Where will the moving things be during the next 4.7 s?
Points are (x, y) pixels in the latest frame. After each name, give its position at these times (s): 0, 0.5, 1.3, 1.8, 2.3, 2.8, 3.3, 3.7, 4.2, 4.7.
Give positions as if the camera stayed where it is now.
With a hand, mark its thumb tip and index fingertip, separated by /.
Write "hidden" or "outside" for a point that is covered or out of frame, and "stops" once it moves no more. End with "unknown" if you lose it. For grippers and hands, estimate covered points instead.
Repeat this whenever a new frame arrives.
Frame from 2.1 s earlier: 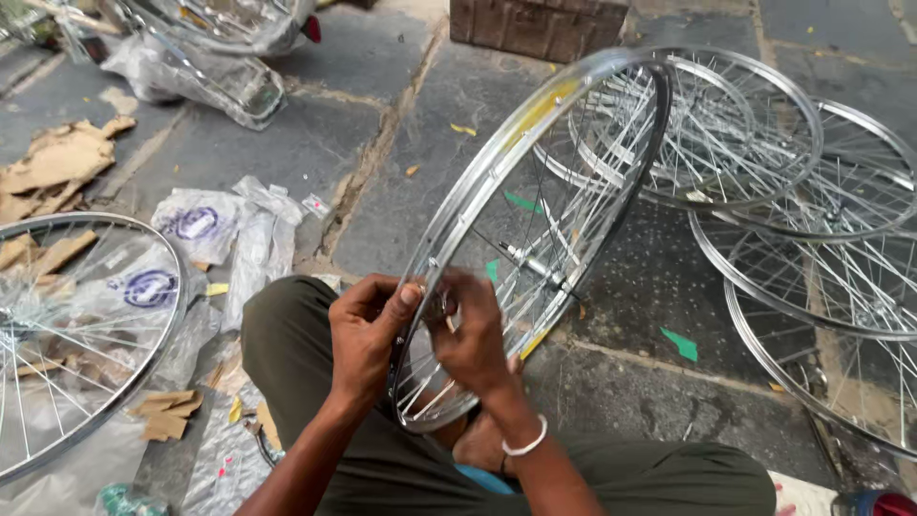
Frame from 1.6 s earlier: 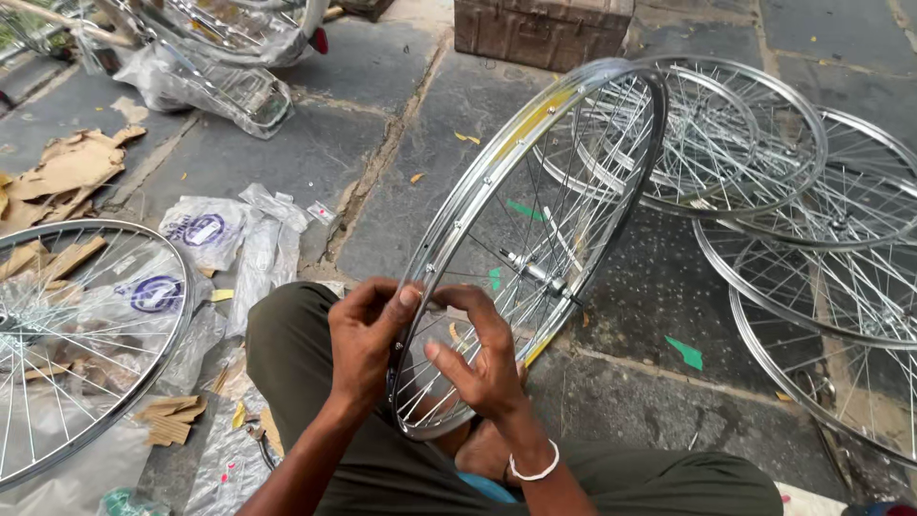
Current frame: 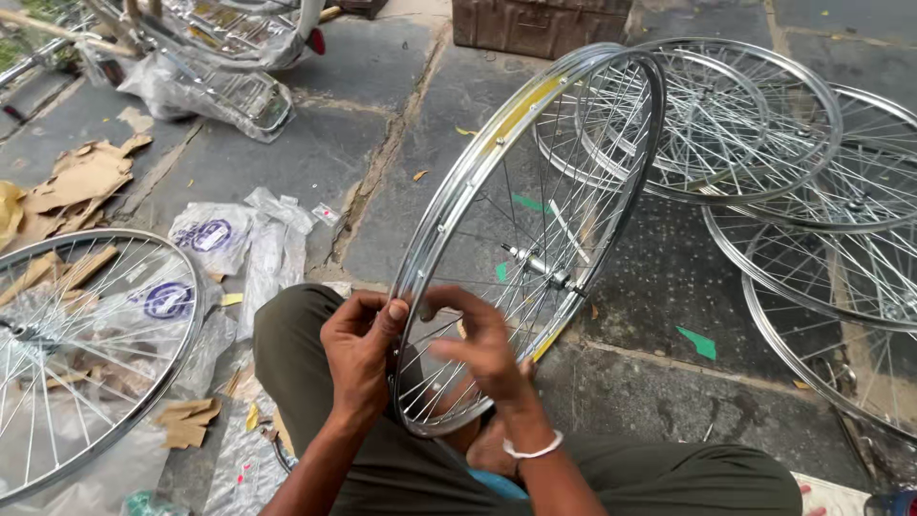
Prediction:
chrome spoked bicycle wheel: (529, 238) (532, 230) (534, 232) (509, 245) (514, 243) (516, 242) (522, 240) (519, 224) (521, 230) (537, 209)
small round metal spoke key: (426, 311) (427, 307) (433, 306) (437, 315) (442, 325) (441, 320) (437, 315) (428, 304) (434, 287) (439, 269)
left hand: (399, 298)/(401, 296) (399, 300)/(403, 294) (405, 294)/(407, 290) (406, 299)/(407, 335) (411, 311)/(417, 313) (404, 308)/(415, 309) (412, 298)/(416, 313) (405, 298)/(421, 307) (394, 277)/(410, 287) (398, 278)/(406, 306)
right hand: (424, 335)/(425, 304) (421, 316)/(426, 289) (424, 338)/(419, 298) (466, 336)/(473, 308) (444, 344)/(430, 296) (433, 326)/(440, 297) (432, 330)/(433, 304) (433, 312)/(439, 293) (422, 308)/(426, 280) (437, 290)/(445, 261)

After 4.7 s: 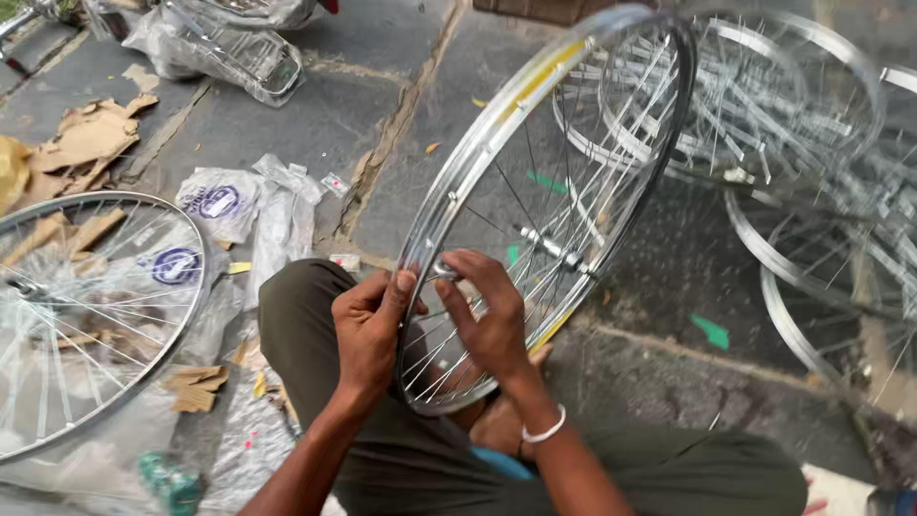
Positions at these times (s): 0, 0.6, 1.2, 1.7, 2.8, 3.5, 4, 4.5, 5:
chrome spoked bicycle wheel: (545, 212) (535, 231) (538, 235) (542, 236) (533, 245) (542, 242) (536, 246) stops
small round metal spoke key: (444, 271) (427, 289) (436, 292) (442, 294) hidden (451, 320) (442, 308) (448, 299) (441, 289)
left hand: (403, 279)/(410, 307) (404, 276)/(408, 277) (412, 284)/(417, 280) (416, 281)/(417, 287) (415, 266)/(425, 268) (427, 300)/(427, 303) (416, 288)/(427, 289) (421, 284)/(427, 296) (421, 285)/(439, 290)
right hand: (442, 291)/(451, 262) (426, 307)/(431, 274) (429, 304)/(447, 288) (432, 305)/(436, 274) (433, 300)/(443, 277) (443, 320)/(452, 294) (439, 323)/(441, 302) (440, 318)/(443, 280) (427, 304)/(448, 288)

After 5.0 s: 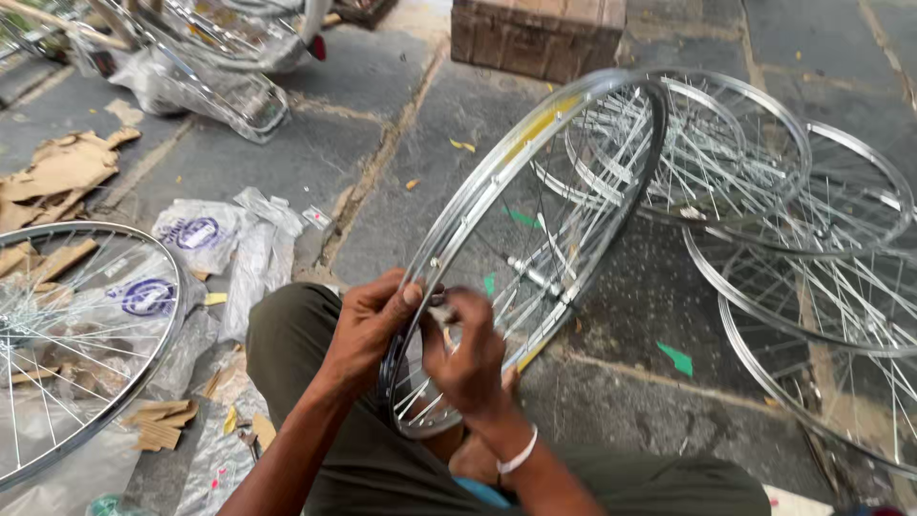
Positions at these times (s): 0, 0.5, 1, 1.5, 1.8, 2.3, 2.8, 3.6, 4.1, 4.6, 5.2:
chrome spoked bicycle wheel: (527, 254) (525, 254) (513, 267) (534, 231) (533, 231) (532, 243) (534, 231) (534, 231) (536, 240) (540, 230) (536, 248)
small round metal spoke key: (437, 298) (435, 303) (462, 313) (424, 324) (421, 312) (427, 309) (424, 314) (425, 306) (432, 305) (432, 306) (435, 317)
left hand: (419, 293)/(434, 299) (414, 280)/(424, 296) (418, 272)/(404, 311) (393, 305)/(395, 315) (397, 303)/(401, 309) (394, 299)/(400, 307) (392, 300)/(397, 303) (397, 302)/(402, 305) (401, 295)/(405, 303) (411, 304)/(422, 306) (411, 307)/(416, 304)
right hand: (423, 313)/(445, 297) (433, 310)/(444, 299) (457, 322)/(465, 309) (431, 334)/(433, 318) (421, 332)/(432, 319) (420, 331)/(425, 286) (415, 334)/(422, 302) (417, 320)/(430, 297) (424, 323)/(422, 300) (418, 319)/(439, 306) (421, 319)/(440, 301)

